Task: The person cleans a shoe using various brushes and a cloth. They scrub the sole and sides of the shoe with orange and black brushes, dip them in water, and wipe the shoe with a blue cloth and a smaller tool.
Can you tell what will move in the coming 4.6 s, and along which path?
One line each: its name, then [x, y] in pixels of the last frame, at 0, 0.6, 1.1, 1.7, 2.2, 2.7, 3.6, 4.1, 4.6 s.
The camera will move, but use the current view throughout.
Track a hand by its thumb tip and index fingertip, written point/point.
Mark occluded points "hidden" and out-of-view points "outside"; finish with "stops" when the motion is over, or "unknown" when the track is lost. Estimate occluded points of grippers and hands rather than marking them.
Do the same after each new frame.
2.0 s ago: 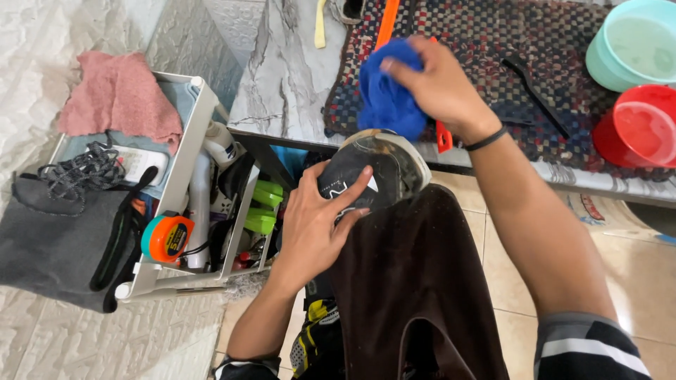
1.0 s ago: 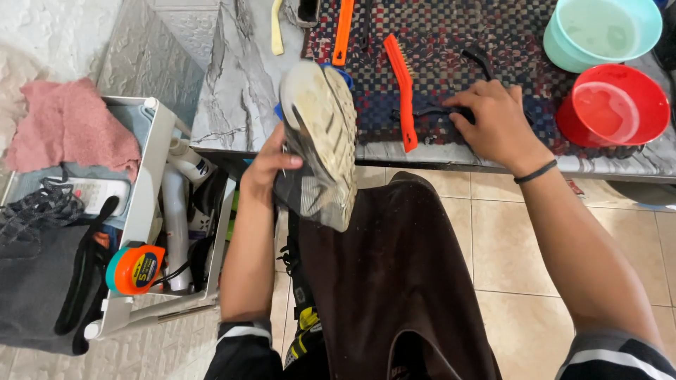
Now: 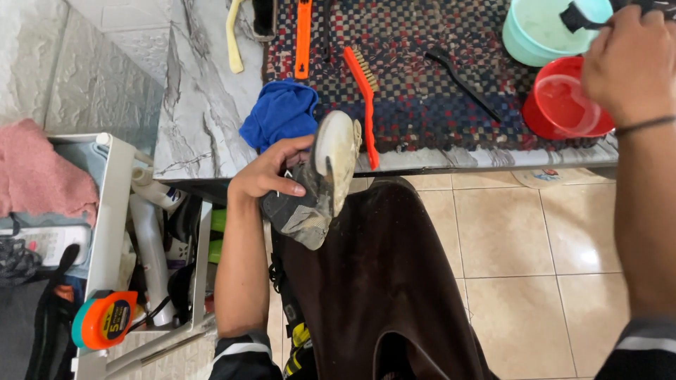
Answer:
black sneaker with cream sole: [315, 179] [339, 197] [353, 243] [359, 249] [357, 226] [347, 217] [334, 205] [328, 202] [312, 201]
small black brush: [602, 23] [587, 100] [489, 183] [461, 207] [472, 191] [432, 213] [436, 199] [413, 195] [429, 106]
left hand: [306, 190]/[326, 142] [344, 203]/[352, 160] [355, 256]/[360, 213] [361, 269]/[362, 213] [359, 250]/[335, 197] [348, 232]/[330, 191] [336, 226]/[313, 188] [331, 225]/[303, 187] [321, 222]/[281, 187]
right hand: [595, 31]/[608, 31] [605, 103]/[594, 92] [492, 185]/[497, 178] [442, 220]/[455, 216] [463, 192]/[464, 192] [426, 208]/[425, 205] [427, 196]/[427, 193] [406, 195]/[406, 187] [429, 126]/[428, 97]

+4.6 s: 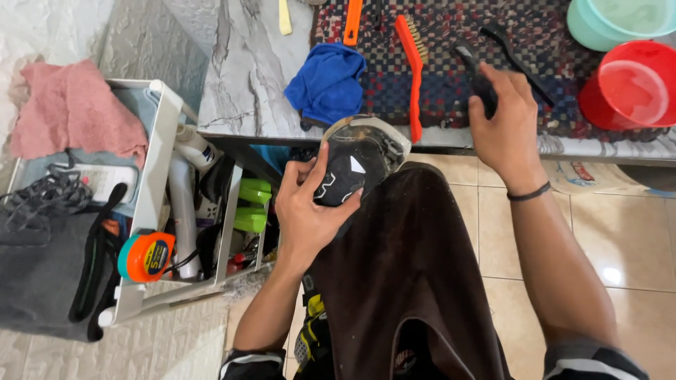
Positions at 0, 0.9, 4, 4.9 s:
black sneaker with cream sole: [352, 165] [293, 157] [429, 214] [461, 237]
blue cloth: [326, 83] [327, 78] [363, 57] [363, 57]
left hand: [356, 189]/[324, 146] [303, 181]/[260, 143] [428, 240]/[465, 196] [345, 213]/[349, 208]
right hand: [478, 102]/[483, 70] [345, 69]/[345, 53] [618, 240]/[636, 203] [463, 280]/[518, 211]

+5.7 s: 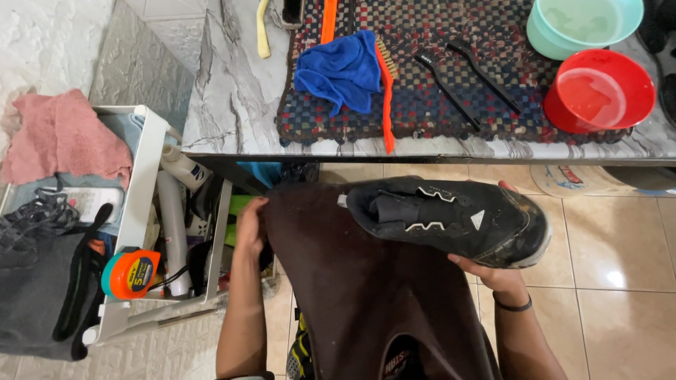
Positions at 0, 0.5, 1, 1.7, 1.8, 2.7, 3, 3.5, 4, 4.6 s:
black sneaker with cream sole: [446, 222] [431, 219] [426, 198] [340, 182] [342, 177] [342, 158] [345, 159] [346, 158] [353, 160] [347, 163]
orange scrub brush: [388, 93] [388, 93] [388, 93] [390, 92] [404, 78] [641, 31] [631, 115] [662, 99] [474, 81] [410, 69]
left hand: [268, 197]/[270, 197] [267, 206]/[261, 195] [385, 266]/[381, 242] [314, 177]/[313, 196] [307, 170]/[305, 189] [325, 137]/[292, 168] [332, 138]/[293, 163] [335, 133]/[294, 158] [346, 138]/[296, 154] [344, 138]/[294, 155]
right hand: [458, 258]/[454, 240] [444, 257]/[443, 226] [428, 228]/[438, 181] [383, 104]/[403, 100] [401, 94]/[415, 92] [651, 39]/[664, 40] [644, 118]/[671, 110] [666, 102]/[665, 94] [457, 57]/[494, 79] [416, 41]/[430, 53]

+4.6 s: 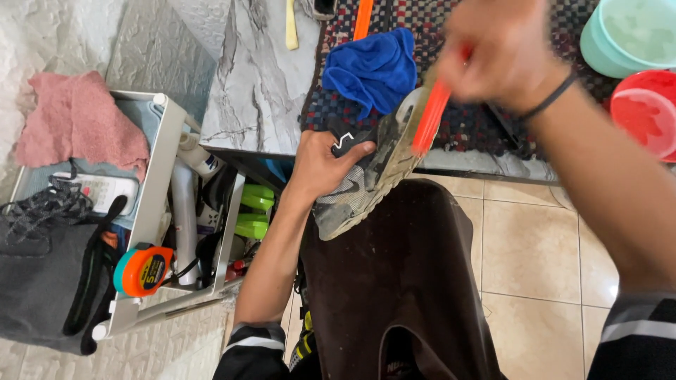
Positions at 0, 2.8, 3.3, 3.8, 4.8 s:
orange scrub brush: [452, 76] [426, 99] [432, 96] [438, 93] [442, 72]
left hand: [371, 142]/[317, 156] [370, 131]/[319, 151] [369, 132]/[319, 152] [368, 131]/[318, 150] [370, 122]/[321, 145]
right hand: [462, 45]/[477, 61] [428, 66]/[436, 82] unknown

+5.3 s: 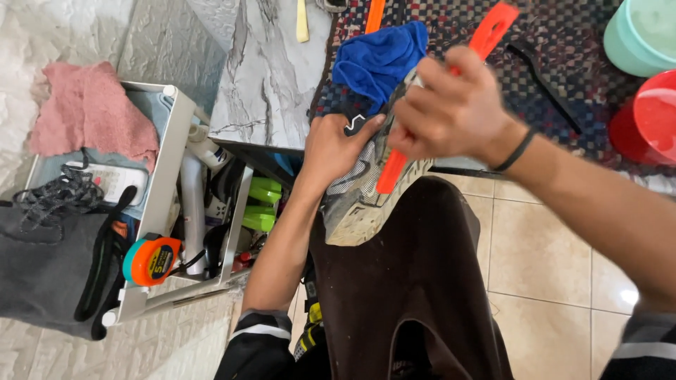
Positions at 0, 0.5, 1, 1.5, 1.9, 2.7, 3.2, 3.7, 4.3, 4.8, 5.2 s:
black sneaker with cream sole: [375, 164] [382, 163] [384, 159] [382, 156] [383, 159] [380, 158] [388, 155] stops
orange scrub brush: [438, 97] [441, 78] [447, 84] [456, 96] [459, 88] [458, 92] [488, 57] [466, 107] [468, 120] [473, 115] [467, 120]
right hand: [413, 90]/[437, 107] [447, 60]/[461, 78] [444, 71]/[452, 90] [451, 87]/[458, 102] [450, 87]/[462, 105] [419, 100]/[451, 101] [474, 59]/[486, 69] [449, 105]/[462, 116] [461, 107]/[469, 121] [471, 105]/[470, 112] [452, 108]/[463, 123]

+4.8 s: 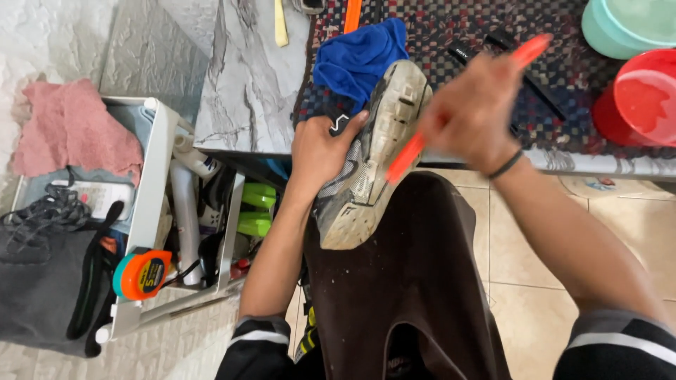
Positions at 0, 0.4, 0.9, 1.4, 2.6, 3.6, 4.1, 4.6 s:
black sneaker with cream sole: [373, 156] [373, 158] [373, 158] [380, 155] [375, 157] [383, 156] [382, 150] [387, 148]
orange scrub brush: [456, 108] [449, 114] [453, 108] [486, 136] outside outside outside [573, 87]
left hand: [365, 112]/[319, 141] [365, 113]/[320, 143] [365, 114]/[340, 150] [365, 113]/[342, 150] [362, 116]/[322, 150] [375, 115]/[329, 133] stops
right hand: [454, 98]/[454, 105] [433, 103]/[445, 117] [436, 102]/[451, 114] [473, 121]/[473, 137] outside outside outside [580, 92]/[564, 79]

